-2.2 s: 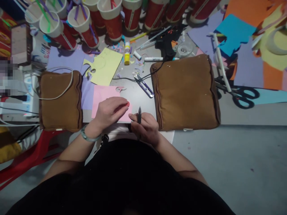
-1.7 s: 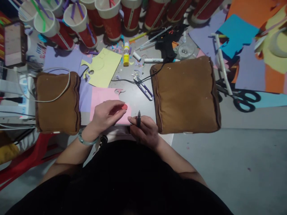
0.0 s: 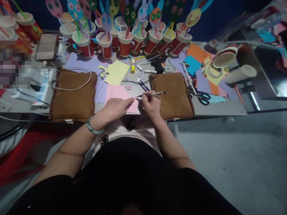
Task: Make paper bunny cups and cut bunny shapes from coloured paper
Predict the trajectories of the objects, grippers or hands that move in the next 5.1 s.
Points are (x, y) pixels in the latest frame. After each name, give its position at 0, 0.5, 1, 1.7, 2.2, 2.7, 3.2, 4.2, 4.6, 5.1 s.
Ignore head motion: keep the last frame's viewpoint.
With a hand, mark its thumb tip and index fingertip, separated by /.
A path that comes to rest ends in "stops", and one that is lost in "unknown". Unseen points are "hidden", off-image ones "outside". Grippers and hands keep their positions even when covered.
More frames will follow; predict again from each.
black and clear pen: (152, 94) (148, 95) (146, 99) (144, 107) (142, 108) (147, 103) (147, 102) (120, 80) (119, 83) (124, 78)
right hand: (143, 94)/(143, 95) (139, 96)/(139, 96) (138, 98)/(138, 99) (137, 105)/(135, 105) (134, 106)/(133, 105) (140, 102)/(139, 102) (139, 100)/(140, 102) (124, 91)/(127, 90) (124, 94)/(126, 93) (125, 91)/(128, 92)

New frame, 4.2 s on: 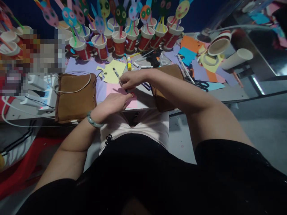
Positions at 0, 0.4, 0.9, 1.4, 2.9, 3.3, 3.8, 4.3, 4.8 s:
black and clear pen: (119, 78) (118, 81) (122, 76) (121, 78) (144, 91) (149, 91) (145, 93) stops
left hand: (129, 102)/(132, 96) (128, 101)/(132, 96) (131, 100)/(130, 99) (131, 100)/(131, 98) (124, 102)/(128, 93) (125, 102)/(127, 99) stops
right hand: (123, 89)/(126, 87) (124, 92)/(125, 90) (125, 89)/(128, 89) (125, 88)/(128, 91) (133, 93)/(135, 87) (136, 96)/(141, 89) (134, 99)/(139, 93) stops

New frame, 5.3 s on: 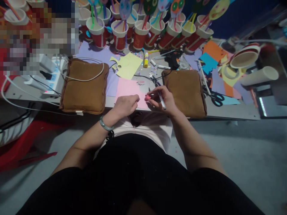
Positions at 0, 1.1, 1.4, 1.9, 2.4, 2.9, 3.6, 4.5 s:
black and clear pen: (160, 96) (160, 95) (160, 95) (160, 95) (161, 109) (151, 115) (149, 114) (169, 110)
left hand: (135, 102)/(137, 101) (135, 102)/(137, 102) (134, 102)/(137, 101) (144, 103)/(147, 98) (145, 101)/(146, 98) (148, 99)/(147, 97) (148, 99)/(145, 97) (138, 108)/(146, 97)
right hand: (148, 100)/(153, 93) (147, 100)/(153, 92) (147, 100)/(153, 93) (147, 101)/(153, 93) (154, 107)/(154, 103) (147, 113)/(144, 109) (145, 112)/(142, 109) (163, 105)/(157, 99)

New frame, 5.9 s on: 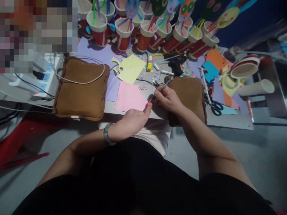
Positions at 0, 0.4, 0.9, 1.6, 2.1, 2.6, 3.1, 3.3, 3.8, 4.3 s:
black and clear pen: (162, 89) (170, 95) (174, 104) (146, 117) (146, 116) (154, 120) (158, 119) (160, 118) (216, 94) (231, 121)
left hand: (139, 116)/(149, 103) (139, 115)/(149, 103) (142, 113)/(149, 104) (143, 108)/(148, 106) (145, 109)/(148, 107) (148, 109)/(147, 108) (148, 108)/(148, 107) (149, 108)/(148, 107) (150, 109)/(147, 108) (147, 106)/(150, 103)
right hand: (152, 91)/(156, 95) (158, 95)/(158, 102) (165, 102)/(162, 106) (144, 114)/(142, 111) (144, 113)/(143, 112) (150, 116)/(148, 117) (152, 115)/(150, 117) (154, 114)/(151, 115) (216, 92)/(215, 87) (235, 116)/(233, 107)

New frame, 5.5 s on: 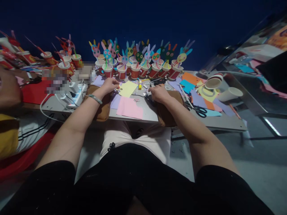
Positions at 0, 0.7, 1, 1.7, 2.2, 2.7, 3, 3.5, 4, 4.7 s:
pink paper sheet: (129, 108) (129, 108) (129, 108) (129, 108) (129, 108) (131, 112) (133, 107) (134, 78) (139, 74) (131, 71)
black-handled scissors: (198, 110) (198, 110) (198, 110) (196, 114) (202, 116) (208, 122) (222, 123) (162, 109) (158, 105) (148, 90)
left hand: (118, 87)/(119, 86) (143, 87)/(144, 87) (140, 89)/(142, 85) (132, 122)/(136, 115) (136, 133)/(135, 131) (136, 119)/(136, 123) (138, 120)/(136, 125) (136, 97)/(131, 101) (141, 88)/(140, 86) (133, 76)/(131, 73)
right hand: (152, 93)/(148, 91) (151, 89)/(148, 87) (154, 92)/(151, 84) (196, 113)/(196, 111) (203, 116)/(205, 116) (209, 127)/(212, 127) (215, 127)/(223, 129) (154, 112)/(157, 113) (152, 105)/(153, 109) (143, 94)/(147, 95)

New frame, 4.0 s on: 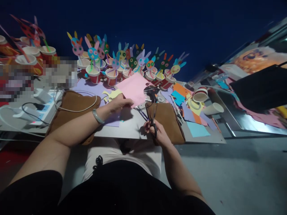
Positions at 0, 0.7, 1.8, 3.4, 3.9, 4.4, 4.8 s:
pink paper sheet: (134, 89) (124, 82) (136, 84) hidden (125, 79) (135, 86) (128, 87)
black-handled scissors: (152, 122) (140, 102) (140, 103) (136, 105) (153, 92) (148, 97) (149, 96)
left hand: (135, 102)/(133, 100) (124, 87)/(122, 82) (132, 94)/(131, 88) unknown
right hand: (147, 126)/(147, 127) (136, 109)/(140, 109) (138, 108)/(139, 111) (135, 112)/(138, 107) (144, 92)/(145, 99) (134, 98)/(141, 102) (137, 99)/(142, 99)

